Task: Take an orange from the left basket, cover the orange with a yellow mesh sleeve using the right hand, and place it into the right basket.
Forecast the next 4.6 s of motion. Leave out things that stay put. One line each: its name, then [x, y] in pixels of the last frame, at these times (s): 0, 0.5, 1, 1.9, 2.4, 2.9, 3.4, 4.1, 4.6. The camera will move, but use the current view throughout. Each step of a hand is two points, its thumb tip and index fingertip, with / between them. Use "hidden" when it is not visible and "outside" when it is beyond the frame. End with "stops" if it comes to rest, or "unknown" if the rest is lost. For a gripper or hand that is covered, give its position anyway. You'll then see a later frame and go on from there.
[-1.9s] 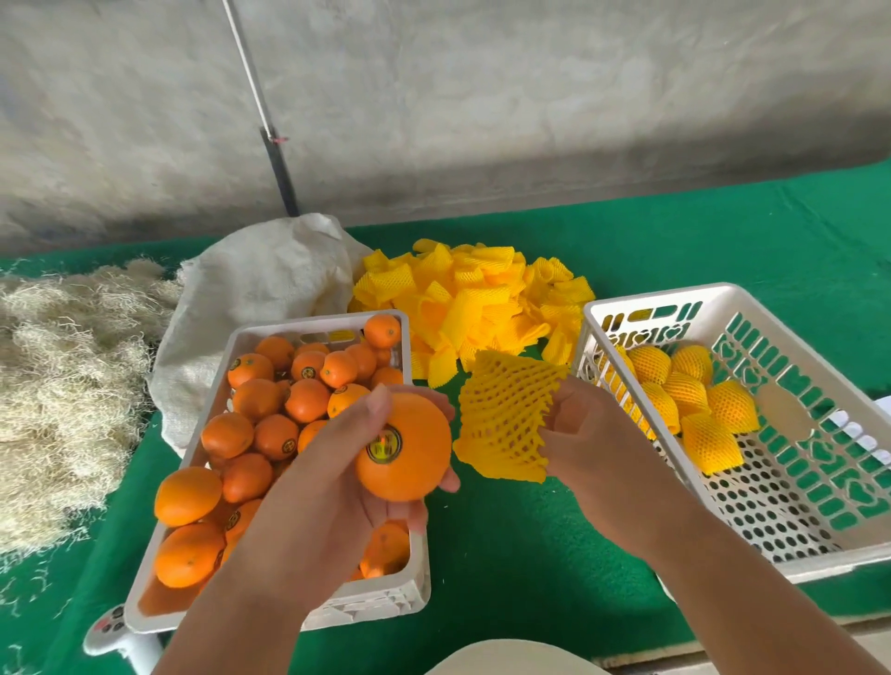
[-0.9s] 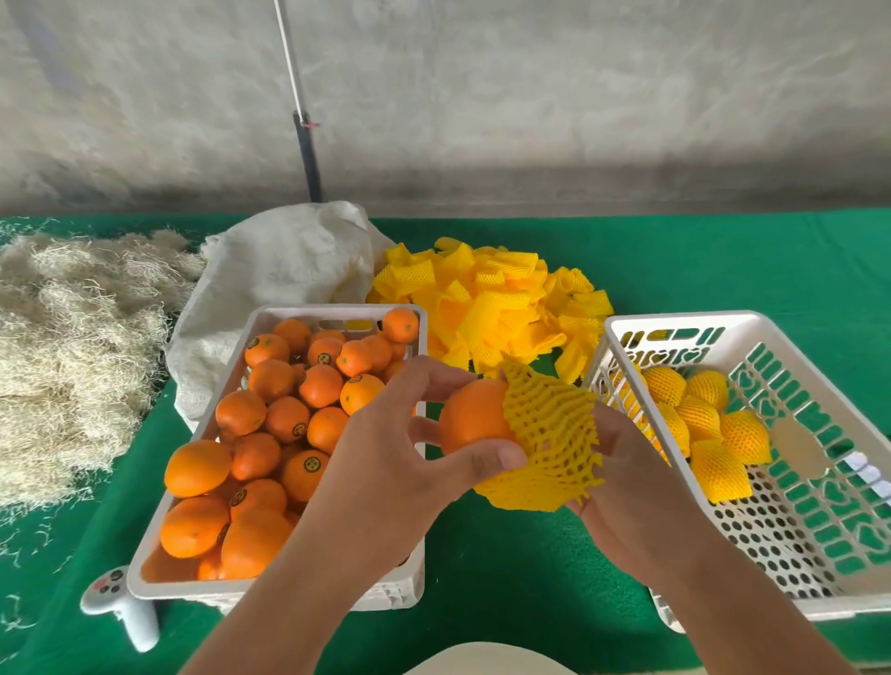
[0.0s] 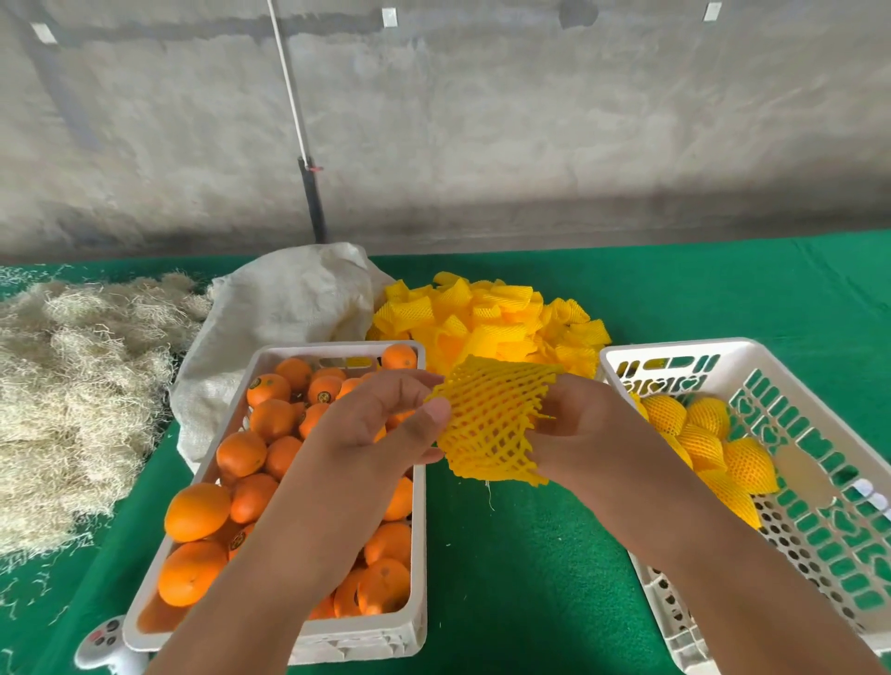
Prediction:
orange with a sticker: [482, 422] [481, 418] [486, 437] [443, 493] [470, 502] [492, 511] [561, 544] [660, 535] [618, 536]
yellow mesh sleeve: [494, 420] [487, 416] [489, 437] [446, 491] [472, 499] [493, 508] [563, 540] [660, 531] [620, 532]
left hand: [437, 398]/[443, 416] [462, 442]/[448, 420] [499, 525]/[453, 381] [441, 485]/[445, 444] [466, 501]/[477, 463] [476, 496]/[488, 464] [621, 596]/[561, 490] [720, 609]/[685, 489] [663, 610]/[620, 467]
right hand: [501, 437]/[481, 408] [497, 425]/[475, 393] [510, 422]/[484, 415] [541, 416]/[529, 400] [511, 485]/[474, 479] [531, 511]/[501, 485] [586, 503]/[546, 504] [677, 495]/[610, 496] [641, 499]/[598, 497]

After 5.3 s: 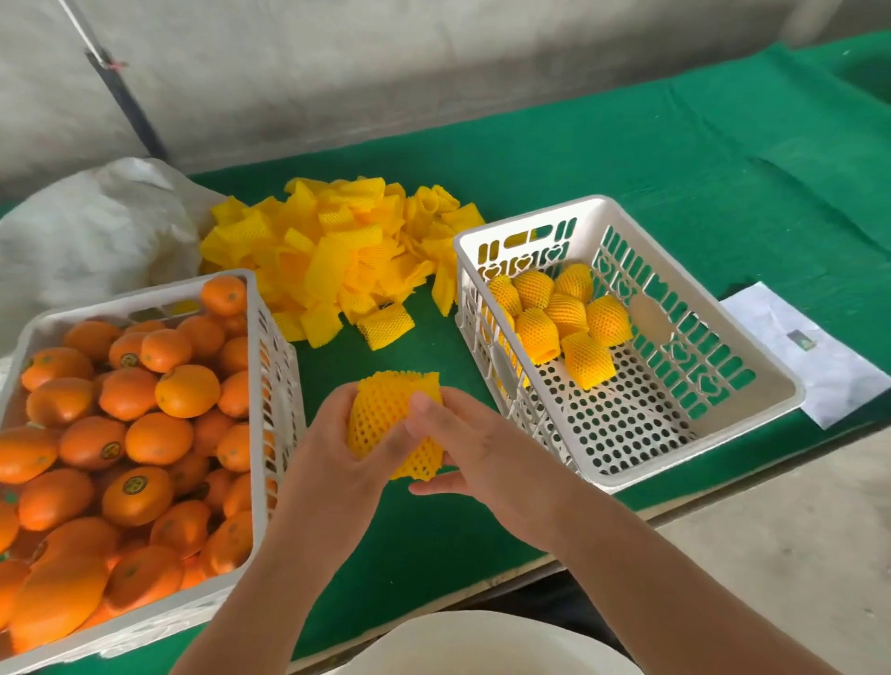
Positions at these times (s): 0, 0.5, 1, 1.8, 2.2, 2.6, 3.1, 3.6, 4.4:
orange with a sticker: [395, 423] [537, 357] hidden hidden hidden [633, 360] stops
yellow mesh sleeve: [397, 423] [537, 355] hidden hidden hidden [635, 361] stops
left hand: [415, 406]/[397, 388] [479, 365]/[442, 318] unknown
right hand: [415, 386]/[396, 399] [552, 306]/[558, 314] unknown

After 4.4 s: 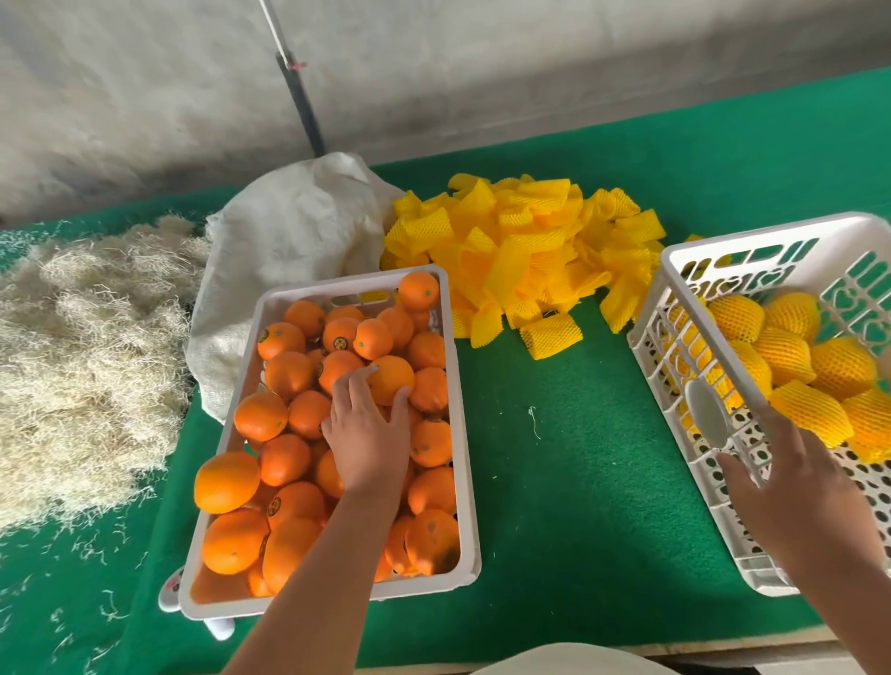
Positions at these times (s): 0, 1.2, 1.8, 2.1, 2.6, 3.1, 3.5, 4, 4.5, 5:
orange with a sticker: [390, 380] [390, 380] [390, 380] [390, 380] [391, 380] [409, 381] [534, 506] [664, 592] [828, 651] [866, 581]
yellow mesh sleeve: [550, 334] [550, 334] [550, 334] [557, 332] [540, 360] [554, 423] [574, 440] [607, 468] [672, 497] [802, 472]
left hand: [401, 390]/[372, 372] [409, 398]/[370, 374] [410, 397]/[368, 375] [408, 403]/[367, 378] [412, 393]/[368, 371] [409, 384]/[381, 365] [551, 539]/[498, 463] [733, 668]/[634, 520] outside/[823, 552] outside/[814, 490]
right hand: [719, 458]/[760, 408] [690, 432]/[714, 386] [515, 369]/[524, 338] [516, 369]/[545, 343] [554, 357]/[541, 360] [556, 434]/[559, 415] [531, 513]/[542, 486] [637, 558]/[623, 483] [705, 586]/[670, 514] [802, 521]/[770, 476]

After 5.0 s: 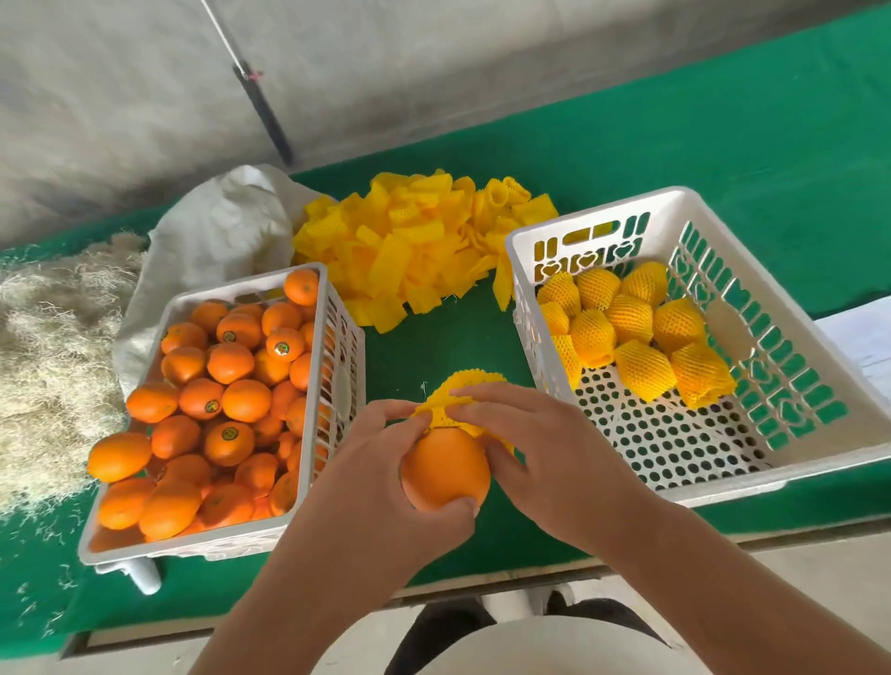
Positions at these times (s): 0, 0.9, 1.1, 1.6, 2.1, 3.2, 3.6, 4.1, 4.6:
orange with a sticker: [445, 469] [390, 403] [392, 392] [387, 396] [395, 419] [405, 398] [417, 385] [429, 402] [401, 398]
yellow mesh sleeve: [466, 404] [410, 349] [416, 344] [425, 360] [437, 393] [437, 361] [438, 341] [434, 348] [414, 362]
left hand: [485, 513]/[455, 414] [437, 419]/[375, 386] [434, 412]/[369, 376] [436, 428]/[370, 355] [436, 466]/[384, 373] [455, 428]/[394, 365] [412, 418]/[390, 353] [455, 451]/[404, 367] [448, 427]/[365, 364]
right hand: [477, 441]/[449, 409] [445, 406]/[437, 386] [456, 416]/[442, 388] [450, 442]/[434, 389] [441, 417]/[452, 403] [411, 429]/[451, 398] [451, 393]/[468, 372] [486, 371]/[470, 375] [467, 390]/[458, 396]

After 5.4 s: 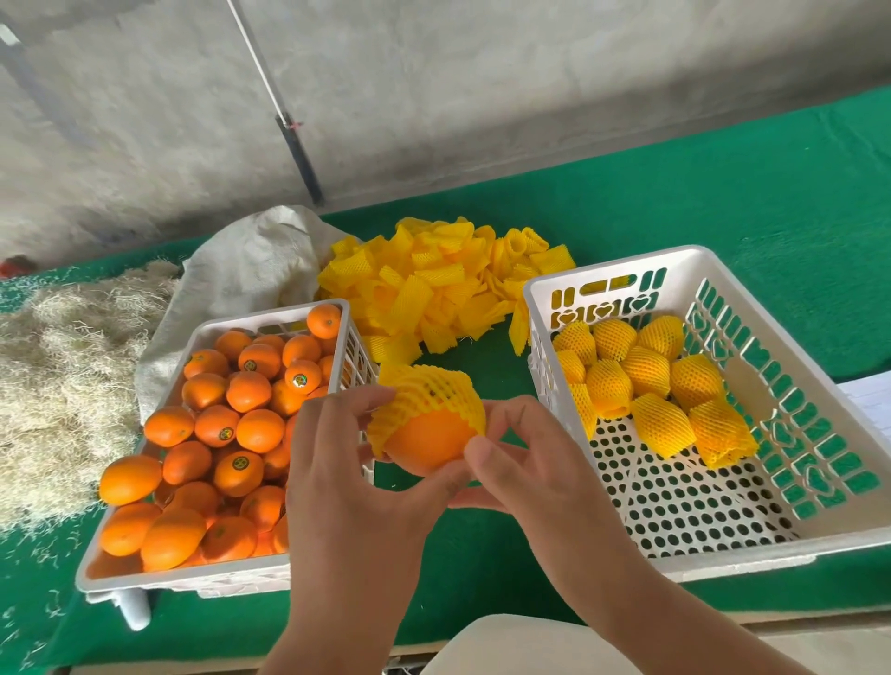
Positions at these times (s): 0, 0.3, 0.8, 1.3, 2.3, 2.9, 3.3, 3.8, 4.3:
orange with a sticker: [429, 430] [484, 430] [495, 441] [505, 429] [509, 457] [502, 455] [509, 440] [509, 443] [616, 401]
yellow mesh sleeve: [425, 398] [477, 403] [486, 411] [497, 410] [508, 445] [501, 436] [509, 435] [509, 443] [616, 401]
left hand: [485, 463]/[397, 393] [464, 471]/[456, 403] [437, 439]/[447, 425] [484, 469]/[477, 443] [464, 468]/[459, 453] [453, 448]/[460, 447] [474, 438]/[467, 416] [508, 461]/[492, 419] [341, 495]/[293, 451]
right hand: [464, 448]/[471, 439] [478, 466]/[514, 388] [486, 463]/[509, 394] [501, 441]/[511, 391] [496, 471]/[507, 413] [485, 476]/[498, 415] [482, 485]/[516, 381] [494, 458]/[509, 390] [601, 385]/[638, 377]

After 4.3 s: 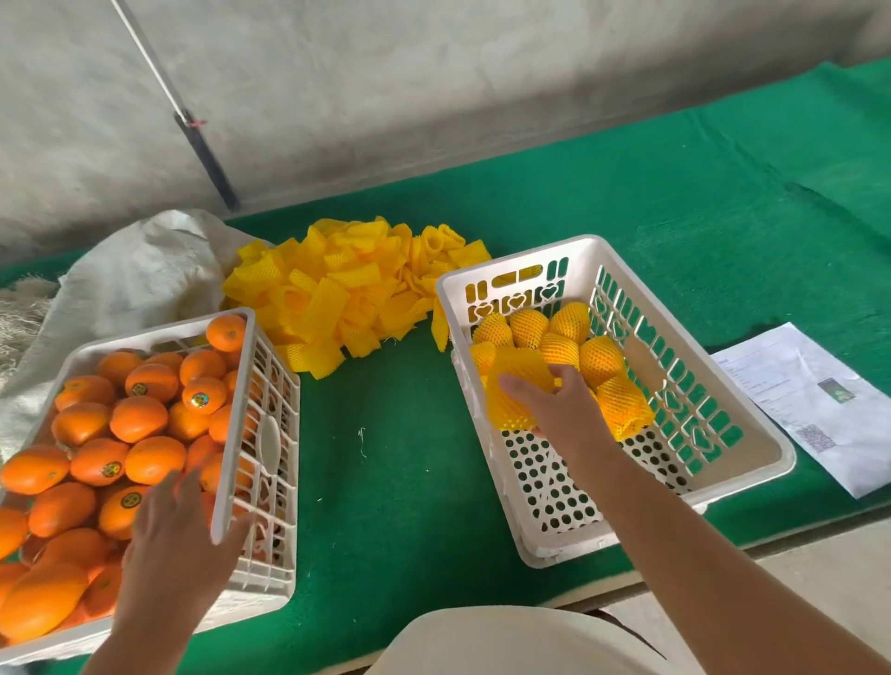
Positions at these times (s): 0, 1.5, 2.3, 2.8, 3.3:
orange with a sticker: [521, 387] [536, 413] [514, 438] stops
yellow mesh sleeve: [521, 387] [536, 413] [514, 438] stops
left hand: [250, 518]/[192, 478] [240, 530]/[231, 539] [173, 516]/[182, 521] [91, 584]/[85, 556] [93, 572]/[82, 543]
right hand: [504, 373]/[542, 362] [511, 404]/[558, 384] [344, 433]/[367, 410] [162, 523]/[174, 483] [153, 550]/[173, 533]

